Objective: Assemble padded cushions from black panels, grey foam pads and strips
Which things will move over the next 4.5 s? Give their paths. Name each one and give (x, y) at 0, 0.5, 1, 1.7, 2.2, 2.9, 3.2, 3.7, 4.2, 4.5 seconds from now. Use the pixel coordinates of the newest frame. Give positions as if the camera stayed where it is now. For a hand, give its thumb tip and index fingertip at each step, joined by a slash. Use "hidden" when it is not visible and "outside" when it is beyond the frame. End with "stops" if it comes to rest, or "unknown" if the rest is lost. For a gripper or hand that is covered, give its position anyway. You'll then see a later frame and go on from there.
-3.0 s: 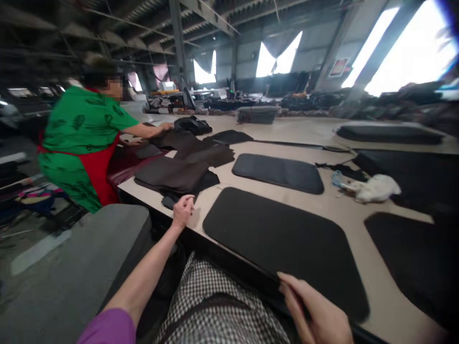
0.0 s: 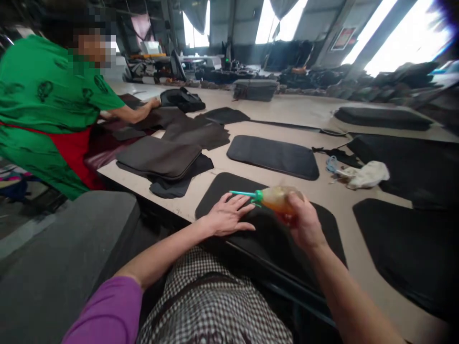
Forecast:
glue bottle with green nozzle: (277, 199) (234, 199) (225, 198) (249, 173) (321, 196) (434, 262) (458, 302) (429, 333) (301, 257) (250, 226)
left hand: (254, 230)/(254, 207) (257, 229)/(252, 207) (256, 230)/(250, 207) (256, 228)/(254, 208) (255, 228)/(255, 209) (251, 227)/(253, 209) (251, 226)/(252, 209) (249, 224)/(252, 208) (234, 187)/(246, 192) (227, 173)/(242, 184)
right hand: (288, 194)/(281, 194) (233, 205)/(239, 189) (224, 203)/(228, 188) (244, 172)/(255, 167) (315, 194)/(329, 190) (429, 255)/(441, 252) (454, 293)/(456, 292) (435, 328)/(427, 317) (302, 255)/(306, 249) (247, 223)/(254, 219)

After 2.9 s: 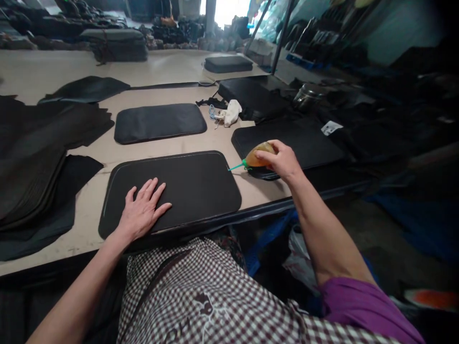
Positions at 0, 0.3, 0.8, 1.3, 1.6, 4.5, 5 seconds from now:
glue bottle with green nozzle: (260, 156) (269, 171) (265, 195) (205, 202) (153, 210) hidden hidden
black fabric strip: hidden hidden hidden hidden hidden (31, 152) (73, 175)
left hand: (168, 204)/(164, 186) (167, 203)/(164, 186) (165, 202)/(164, 186) (117, 182)/(147, 176) (100, 170)/(137, 170) outside (38, 167)/(43, 161)
right hand: (256, 154)/(261, 148) (266, 169)/(269, 166) (264, 193)/(264, 187) (200, 203)/(206, 193) (147, 210)/(159, 199) (222, 199)/(219, 190) (198, 223)/(193, 218)

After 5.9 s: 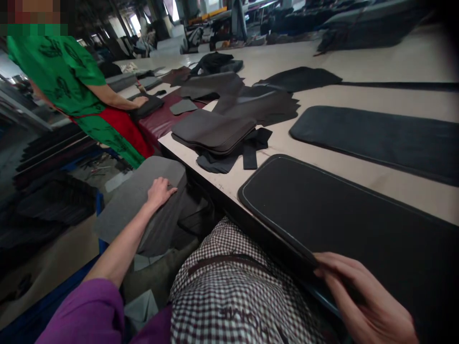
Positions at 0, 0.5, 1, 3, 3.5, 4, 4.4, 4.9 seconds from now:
grey foam pad: (136, 199) (135, 199) (89, 146) (441, 255) (450, 261) (332, 212) (382, 234) (342, 222)
left hand: (176, 188)/(171, 186) (169, 185)/(169, 186) (124, 152)/(126, 148) (270, 170)/(263, 161) (273, 172)/(266, 163) unknown
right hand: (326, 276)/(319, 265) (321, 274)/(313, 262) (303, 246)/(291, 235) outside outside outside outside (423, 306)/(433, 292)

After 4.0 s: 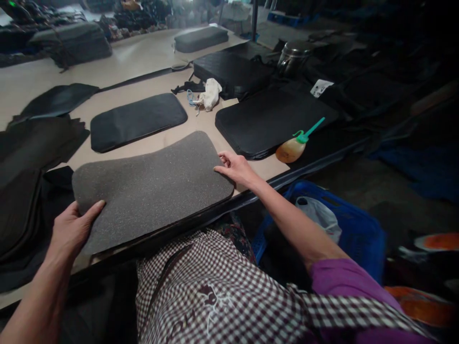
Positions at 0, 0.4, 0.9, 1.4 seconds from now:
grey foam pad: (154, 189) (168, 187) (161, 191) (160, 191)
right hand: (216, 169)/(217, 160) (212, 175)/(206, 160) (206, 192)/(208, 179) (207, 193)/(207, 179)

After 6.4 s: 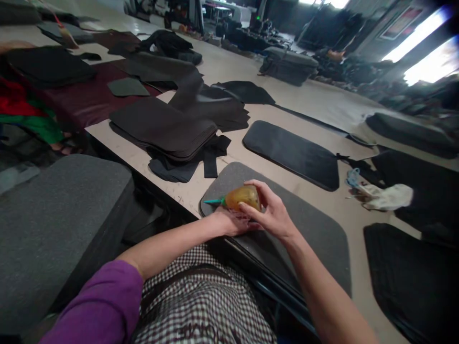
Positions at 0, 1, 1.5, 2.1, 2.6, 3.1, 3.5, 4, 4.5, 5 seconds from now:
glue bottle with green nozzle: (241, 199) (288, 166) (292, 171) (279, 163) (354, 205) (313, 216) (273, 227) (250, 216) (324, 271) outside
left hand: (262, 227)/(259, 207) (265, 227)/(263, 204) (269, 215)/(268, 194) (267, 215)/(266, 194) (264, 213)/(265, 195) (261, 204)/(261, 194) (228, 196)/(226, 191) (222, 199)/(220, 193) (221, 199)/(219, 191) (222, 198)/(216, 187)
right hand: (241, 204)/(245, 186) (296, 157)/(296, 161) (290, 170)/(296, 163) (274, 163)/(287, 156) (347, 202)/(364, 198) unknown

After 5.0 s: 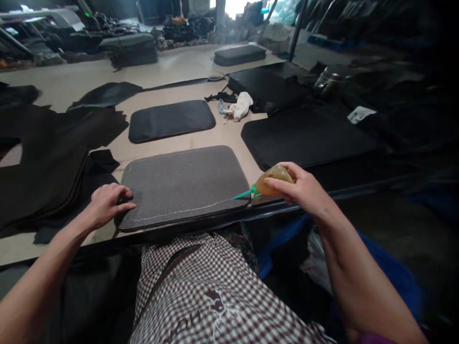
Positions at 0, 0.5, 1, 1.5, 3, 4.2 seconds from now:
glue bottle with green nozzle: (273, 182) (292, 166) (282, 162) (300, 183) (139, 178) hidden
left hand: (135, 203)/(128, 199) (157, 190)/(157, 180) (175, 192)/(174, 177) (175, 193)/(173, 177) (181, 203)/(170, 190) (175, 201)/(170, 190)
right hand: (265, 182)/(271, 173) (287, 163)/(294, 159) (276, 161)/(284, 156) (295, 179)/(301, 176) (130, 184)/(142, 171) unknown

